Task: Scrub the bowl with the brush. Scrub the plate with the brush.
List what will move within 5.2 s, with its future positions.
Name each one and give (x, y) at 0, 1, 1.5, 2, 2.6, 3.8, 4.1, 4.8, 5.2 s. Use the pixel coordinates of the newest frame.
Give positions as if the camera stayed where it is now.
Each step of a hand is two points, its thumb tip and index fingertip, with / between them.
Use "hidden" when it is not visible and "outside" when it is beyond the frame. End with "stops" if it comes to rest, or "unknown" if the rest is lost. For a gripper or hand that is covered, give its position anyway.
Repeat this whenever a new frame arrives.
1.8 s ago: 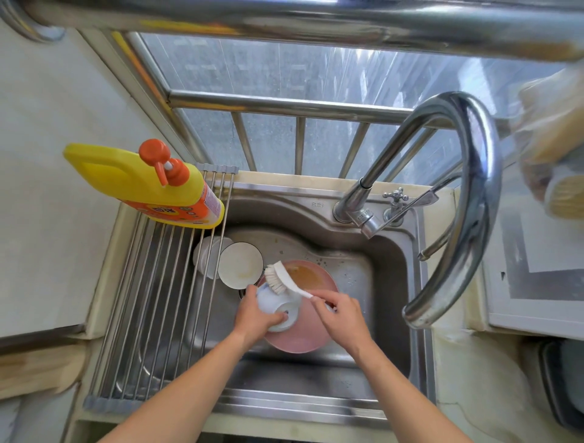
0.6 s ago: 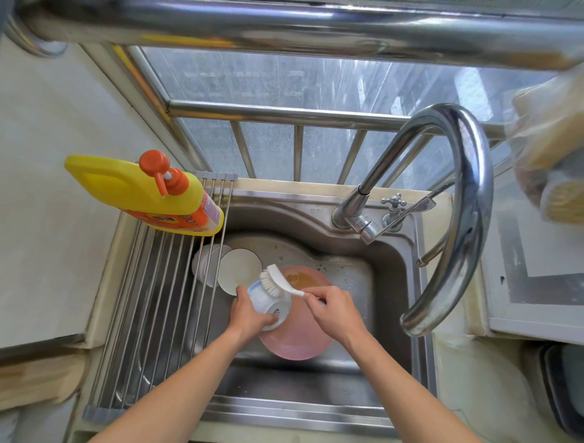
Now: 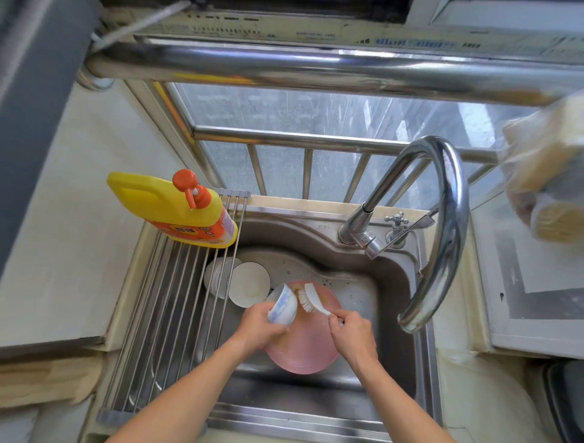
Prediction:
white bowl with blue pattern: (283, 306) (248, 286) stops
white dish brush: (316, 301) (313, 309) (323, 305) (330, 308) (320, 307) (289, 330) (296, 336) (317, 316) (314, 315)
pink plate: (304, 331) (304, 331) (302, 326) (316, 323) (314, 329) (310, 320) (313, 322) stops
left hand: (286, 331)/(282, 324) (266, 321)/(249, 312) (268, 355)/(267, 351) (273, 340)/(277, 336) (273, 334)/(274, 337) (277, 332)/(279, 347) (289, 349)/(279, 352) (281, 345)/(281, 348) (280, 339)/(280, 336)
right hand: (333, 316)/(326, 316) (330, 326)/(324, 324) (341, 319)/(334, 313) (343, 329)/(343, 331) (332, 330)/(338, 335) (312, 365)/(307, 358) (314, 360)/(318, 358) (332, 345)/(334, 348) (326, 347)/(325, 347)

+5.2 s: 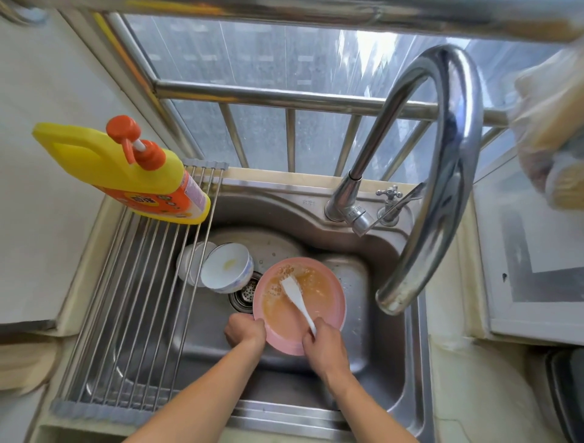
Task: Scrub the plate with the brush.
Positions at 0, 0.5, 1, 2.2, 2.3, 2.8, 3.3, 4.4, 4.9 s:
white dish brush: (298, 300) (279, 293) (262, 302) (347, 311) (347, 311) (348, 312) (300, 300) (294, 332) (309, 286)
pink plate: (299, 305) (301, 302) (304, 308) (292, 305) (292, 302) (291, 303) (287, 298) (289, 305) (289, 309)
left hand: (261, 325)/(262, 322) (268, 318)/(257, 322) (270, 318)/(263, 331) (266, 327)/(257, 337) (268, 329)/(259, 340) (269, 327)/(264, 337) (250, 320)/(256, 300) (261, 307)/(270, 303) (265, 310)/(269, 301)
right hand: (310, 333)/(309, 333) (267, 336)/(283, 332) (266, 341)/(272, 338) (319, 328)/(326, 336) (313, 332)/(320, 339) (317, 331)/(321, 342) (317, 324)/(317, 320) (314, 337)/(316, 331) (314, 301)/(315, 303)

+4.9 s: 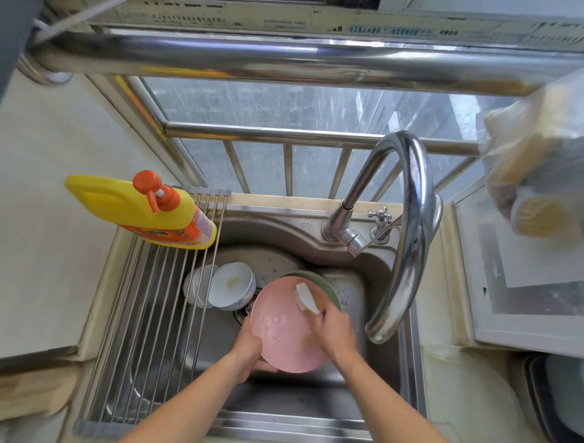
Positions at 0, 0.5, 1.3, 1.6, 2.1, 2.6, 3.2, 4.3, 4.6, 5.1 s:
white dish brush: (309, 301) (281, 322) (275, 337) (310, 338) (280, 319) (309, 298) (293, 346) (322, 309) (327, 322) (331, 309)
pink plate: (292, 324) (297, 329) (291, 324) (288, 318) (290, 318) (292, 322) (295, 320) (296, 323) (300, 327) (304, 338)
left hand: (270, 326)/(273, 318) (268, 332)/(276, 323) (268, 342)/(266, 315) (256, 327)/(265, 309) (257, 332)/(266, 309) (258, 336)/(268, 311) (254, 336)/(266, 307) (240, 367)/(250, 371) (266, 355)/(277, 358) (269, 350)/(268, 347)
right hand: (315, 316)/(315, 318) (297, 331)/(302, 332) (295, 347)/(299, 350) (321, 342)/(336, 346) (290, 330)/(297, 332) (312, 323)/(321, 319) (312, 350)/(317, 349) (329, 320)/(328, 315) (338, 332)/(340, 343) (346, 326)/(343, 333)

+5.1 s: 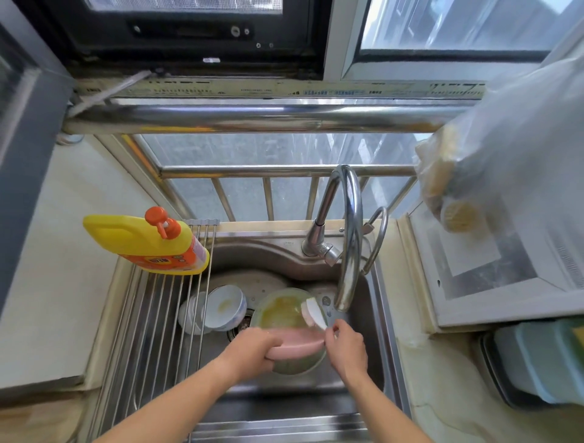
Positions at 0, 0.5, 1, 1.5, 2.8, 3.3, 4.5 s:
white dish brush: (317, 316) (299, 311) (277, 316) (296, 308) (309, 294) (293, 293) (310, 297)
pink plate: (295, 343) (273, 340) (270, 343) (269, 343) (272, 331) (267, 319) (276, 345)
left hand: (264, 358)/(264, 355) (265, 341)/(261, 322) (260, 344)/(256, 321) (261, 350)/(258, 324) (264, 337)/(260, 313) (260, 327)/(254, 304) (264, 358)/(263, 329)
right hand: (331, 329)/(329, 336) (314, 325)/(307, 326) (296, 331)/(291, 333) (310, 322)/(306, 325) (320, 312)/(315, 313) (308, 312)/(308, 315) (322, 314)/(320, 318)

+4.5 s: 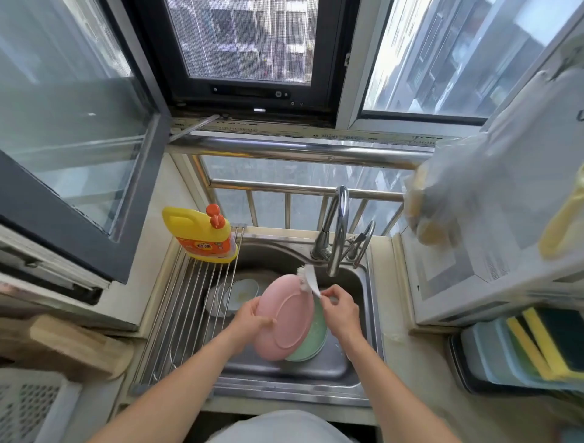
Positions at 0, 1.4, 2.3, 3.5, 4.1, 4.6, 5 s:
white dish brush: (313, 283) (266, 303) (306, 295) (289, 291) (329, 345) (316, 306) (295, 296)
pink plate: (284, 317) (270, 314) (284, 320) (276, 326) (278, 318) (270, 314) (270, 319)
left hand: (275, 325)/(275, 305) (263, 313)/(262, 299) (276, 323)/(274, 304) (274, 322)/(277, 307) (258, 311)/(258, 305) (270, 318)/(254, 321) (269, 320)/(260, 304)
right hand: (321, 297)/(319, 299) (284, 321)/(282, 321) (318, 309)/(317, 313) (305, 301)/(301, 300) (306, 306)/(313, 319) (311, 312)/(312, 322) (308, 303)/(307, 309)

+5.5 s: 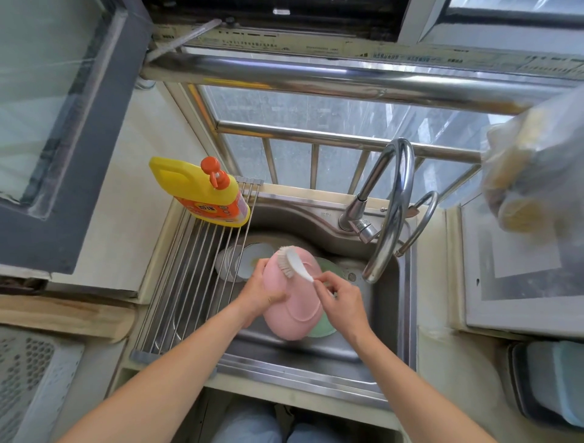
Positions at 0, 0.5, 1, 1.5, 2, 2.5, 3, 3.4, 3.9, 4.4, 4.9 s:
white dish brush: (299, 269) (299, 269) (319, 274) (326, 268) (312, 265) (319, 274) (308, 288) (340, 284) (306, 280) (339, 272) (292, 278)
pink plate: (293, 293) (291, 309) (302, 296) (297, 290) (297, 282) (289, 261) (288, 261) (287, 272) (304, 289) (297, 298) (293, 301)
left hand: (291, 297)/(277, 265) (288, 302)/(284, 270) (287, 272)/(265, 262) (283, 279)/(279, 272) (281, 267)/(286, 264) (273, 248)/(275, 246) (270, 252)/(272, 249) (261, 260)/(263, 257) (284, 276)/(288, 274) (283, 292)/(284, 280) (289, 292)/(290, 280)
right hand: (318, 283)/(316, 288) (316, 282)/(315, 285) (328, 288)/(327, 289) (333, 281)/(332, 287) (325, 283)/(322, 286) (335, 289)/(333, 291) (326, 304)/(323, 307) (353, 299)/(349, 304) (322, 296)/(318, 300) (353, 281)/(347, 289) (314, 290)/(313, 294)

